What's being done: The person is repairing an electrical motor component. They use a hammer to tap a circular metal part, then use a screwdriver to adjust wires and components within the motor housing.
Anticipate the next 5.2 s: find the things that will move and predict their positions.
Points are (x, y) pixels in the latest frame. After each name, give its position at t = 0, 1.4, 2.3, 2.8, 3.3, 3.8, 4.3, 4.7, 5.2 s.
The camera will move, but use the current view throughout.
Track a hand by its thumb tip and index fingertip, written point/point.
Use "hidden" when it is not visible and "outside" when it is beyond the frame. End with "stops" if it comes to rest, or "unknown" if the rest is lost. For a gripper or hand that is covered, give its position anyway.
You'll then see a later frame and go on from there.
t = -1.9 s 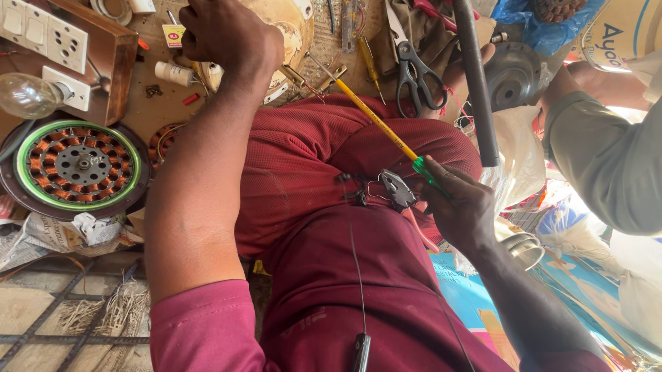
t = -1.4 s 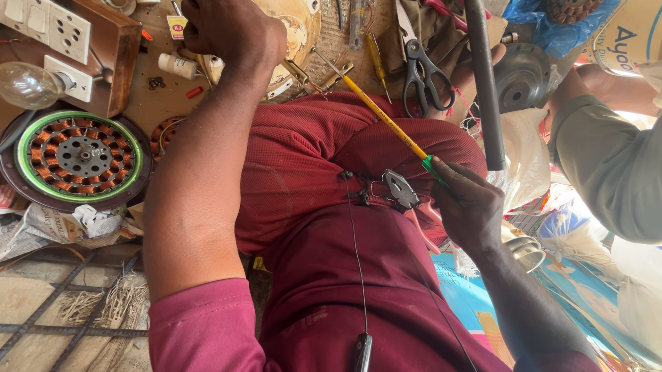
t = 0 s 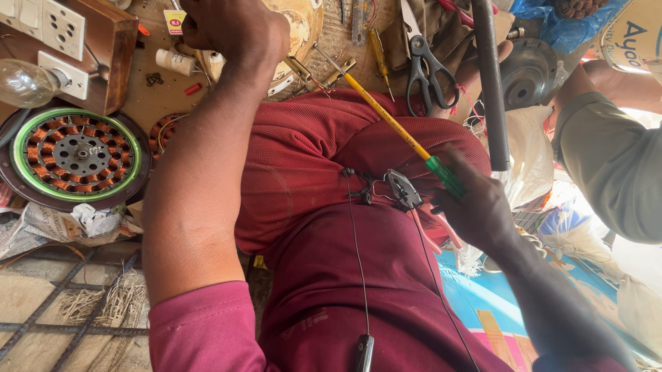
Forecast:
long yellow screwdriver with green handle: (393, 124) (378, 124) (366, 131) (354, 119) (364, 121) (487, 84) outside stops
round cream motor housing: (271, 34) hidden (265, 29) (267, 26) (269, 22) (309, 49) (320, 53) (321, 47) (318, 52)
right hand: (437, 194)/(446, 151) (442, 211)/(417, 188) (412, 222)/(418, 209) (406, 232)/(397, 210) (429, 211)/(412, 189) (496, 173)/(496, 161) (431, 26)/(448, 15) (371, 9)/outside (371, 7)/outside

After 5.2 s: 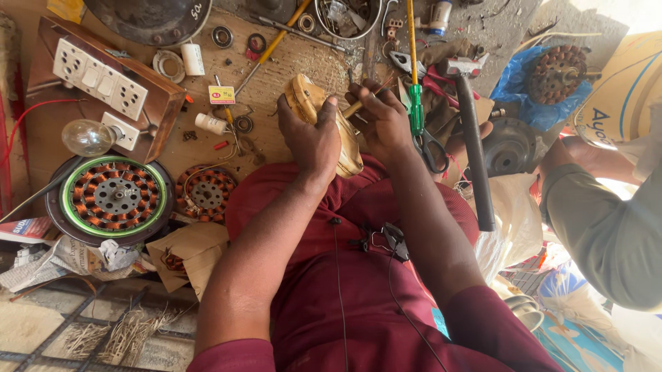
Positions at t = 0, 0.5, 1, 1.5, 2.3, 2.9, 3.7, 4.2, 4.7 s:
round cream motor housing: (325, 124) (321, 125) (322, 131) (325, 143) (322, 157) (323, 158) (322, 161) (314, 156) (321, 140)
left hand: (332, 99)/(283, 89) (325, 100)/(288, 92) (318, 108)/(282, 102) (357, 154)/(299, 131) (334, 109)/(333, 97) (313, 119)/(316, 126) (309, 129)/(310, 129) (272, 152)/(270, 147) (333, 109)/(339, 96)
right hand: (368, 93)/(364, 82) (354, 100)/(363, 101) (349, 101)/(347, 95) (347, 103)/(344, 100) (328, 130)/(330, 120) (326, 129)/(332, 121) (327, 133)/(331, 125) (320, 134)/(328, 128) (439, 41)/(446, 23)

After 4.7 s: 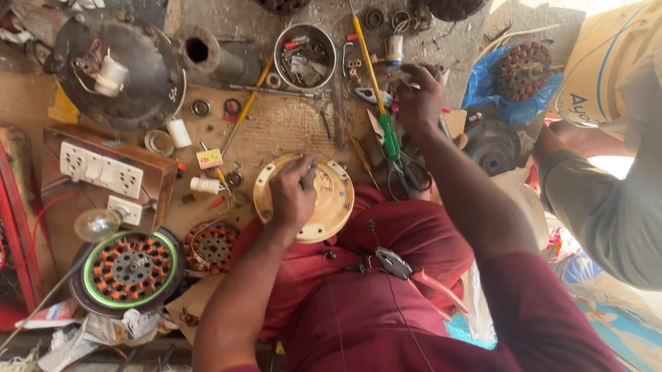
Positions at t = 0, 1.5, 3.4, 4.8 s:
round cream motor housing: (305, 197) (323, 213) (315, 209) (306, 207)
white capacitor with blue band: (394, 50) (368, 150) (328, 166) (319, 178)
small yellow tester screwdriver: (362, 160) hidden (441, 192) (306, 142)
left hand: (311, 167)/(314, 155) (362, 202)/(362, 177) (313, 197)/(310, 182) (306, 191)/(300, 182)
right hand: (398, 85)/(400, 69) (377, 190)/(371, 156) (460, 218)/(469, 218) (299, 168)/(316, 164)

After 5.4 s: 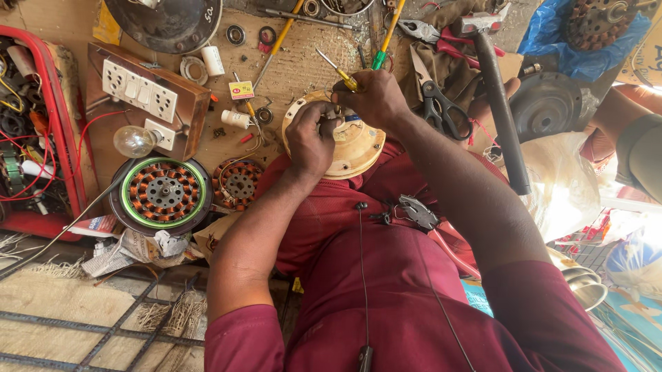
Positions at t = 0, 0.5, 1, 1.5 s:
small yellow tester screwdriver: (345, 77) (351, 79) (373, 140) (374, 141)
right hand: (336, 98)/(340, 91) (338, 94)/(347, 75) (370, 147)/(374, 134) (371, 147)/(374, 135)

